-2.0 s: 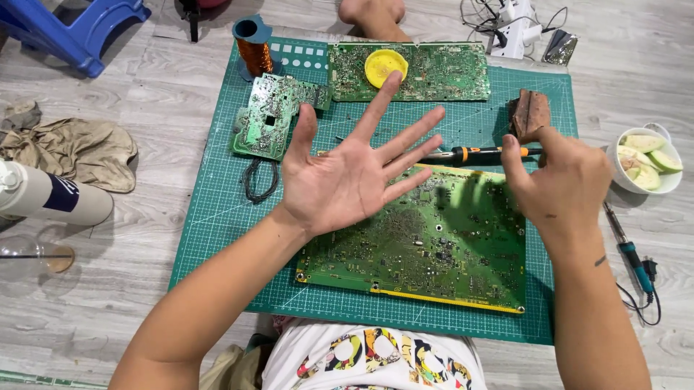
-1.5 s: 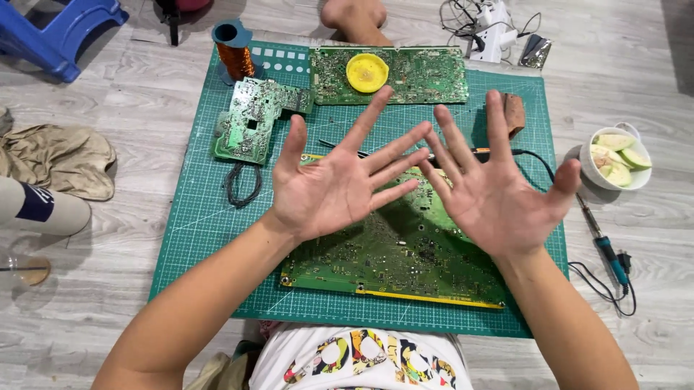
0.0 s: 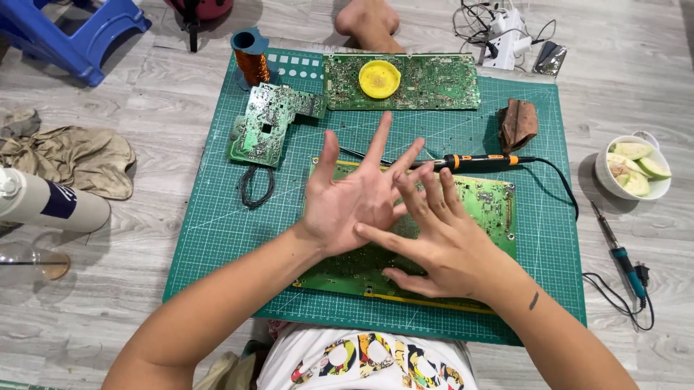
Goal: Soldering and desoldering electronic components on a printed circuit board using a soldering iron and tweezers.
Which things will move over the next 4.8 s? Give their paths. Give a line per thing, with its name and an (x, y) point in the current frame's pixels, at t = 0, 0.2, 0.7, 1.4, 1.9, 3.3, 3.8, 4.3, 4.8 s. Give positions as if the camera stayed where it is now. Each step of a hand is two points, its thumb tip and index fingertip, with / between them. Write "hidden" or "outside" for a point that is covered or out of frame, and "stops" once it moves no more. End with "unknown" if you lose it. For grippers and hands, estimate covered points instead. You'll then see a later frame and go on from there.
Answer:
left hand: (329, 133)/(394, 110) (343, 143)/(406, 124) (352, 149)/(419, 131) (342, 207)/(428, 148) (343, 222)/(425, 145) (412, 365)/(421, 178) (397, 366)/(400, 168) (316, 246)/(406, 131) (393, 238)/(445, 165)
right hand: (384, 265)/(360, 225) (380, 272)/(358, 226) (384, 271)/(362, 228) (393, 266)/(373, 225) (396, 272)/(378, 232) (390, 285)/(394, 280) (400, 281)/(402, 275) (384, 274)/(379, 265) (390, 264)/(390, 255)

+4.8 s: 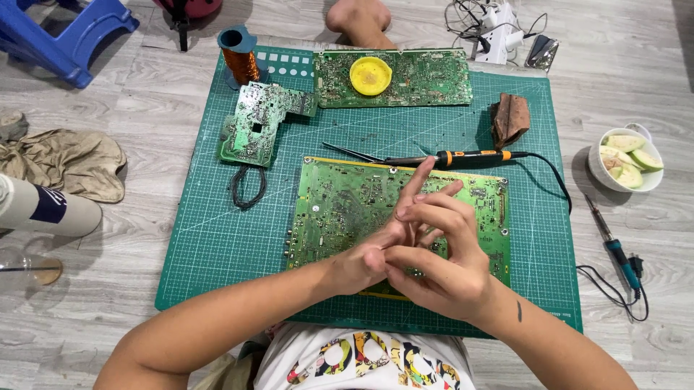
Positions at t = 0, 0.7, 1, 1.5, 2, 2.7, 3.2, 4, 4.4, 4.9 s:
left hand: (385, 235)/(438, 162) (359, 215)/(437, 169) (363, 223)/(441, 175) (426, 256)/(439, 177) (313, 140)/(395, 118) (300, 136)/(374, 101) (328, 156)/(399, 125) (354, 204)/(378, 128) (368, 214)/(389, 137) (342, 192)/(379, 124)
right hand: (385, 262)/(385, 252) (393, 259)/(392, 243) (386, 258)/(387, 245) (386, 246)/(401, 235) (380, 262)/(370, 229) (394, 256)/(375, 234) (376, 266)/(358, 231) (375, 252)/(369, 234) (373, 257)/(373, 241) (382, 256)/(376, 242)

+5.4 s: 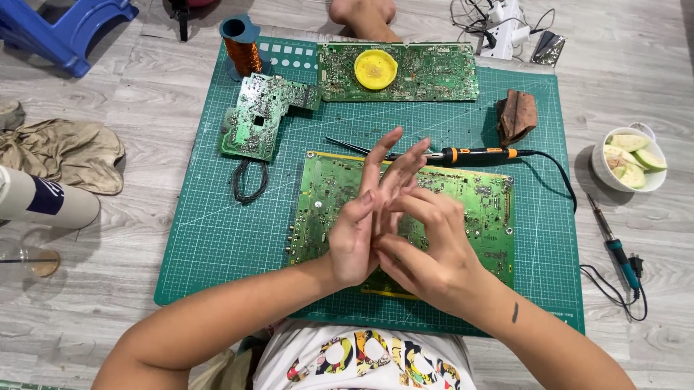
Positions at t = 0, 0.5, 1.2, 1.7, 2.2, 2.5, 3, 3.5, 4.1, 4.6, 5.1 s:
black and orange soldering iron: (455, 156) (455, 156) (458, 156) (483, 131) (577, 96) (508, 135) (481, 159) (510, 154) (519, 162) stops
black tweezers: (357, 147) (357, 147) (357, 147) (375, 137) (373, 135) (369, 148) (361, 147) (382, 159) (393, 173) stops
left hand: (379, 200)/(402, 126) (363, 137)/(387, 132) (361, 136)/(368, 129) (350, 133)/(353, 132) (350, 138)/(362, 130) (360, 152)/(356, 146) (352, 150)/(351, 146) (374, 159)/(373, 155) (383, 175)/(384, 168) stops
right hand: (380, 251)/(382, 239) (433, 206)/(439, 209) (508, 173)/(503, 157) (537, 135)/(544, 112) (662, 78)/(637, 64) (568, 91)/(553, 93) (520, 140)/(498, 138) (541, 135)/(529, 142) (557, 137)/(539, 140) (549, 141)/(532, 147) (545, 144)/(530, 145)

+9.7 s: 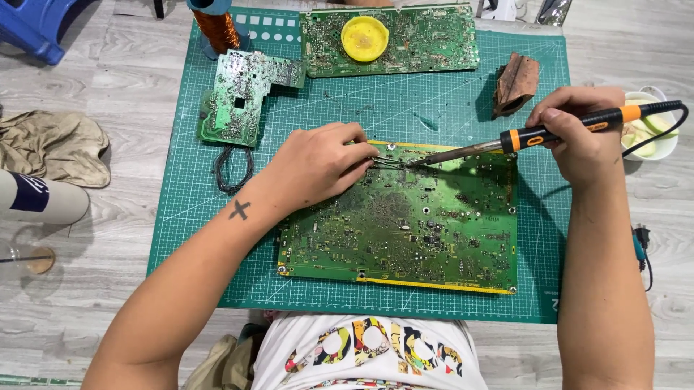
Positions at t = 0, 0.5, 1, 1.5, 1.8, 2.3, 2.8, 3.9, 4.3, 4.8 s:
right hand: (550, 117)/(534, 117) (547, 120)/(530, 120) (545, 120)/(528, 119) (549, 121)/(531, 120) (549, 119)/(533, 117) (540, 122)/(524, 124) (540, 125)/(522, 124) stops

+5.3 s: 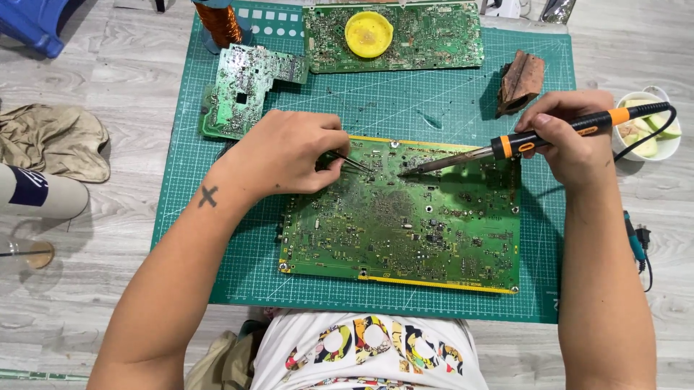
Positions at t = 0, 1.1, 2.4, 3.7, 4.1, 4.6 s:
black and orange soldering iron: (506, 146) (487, 156) stops
left hand: (334, 158)/(336, 152) (337, 172)/(335, 168) (336, 172)/(336, 168) (339, 172)/(334, 167) (338, 170)/(332, 168) (334, 169)/(330, 168)
right hand: (540, 122)/(522, 123) (516, 134)/(500, 130) stops

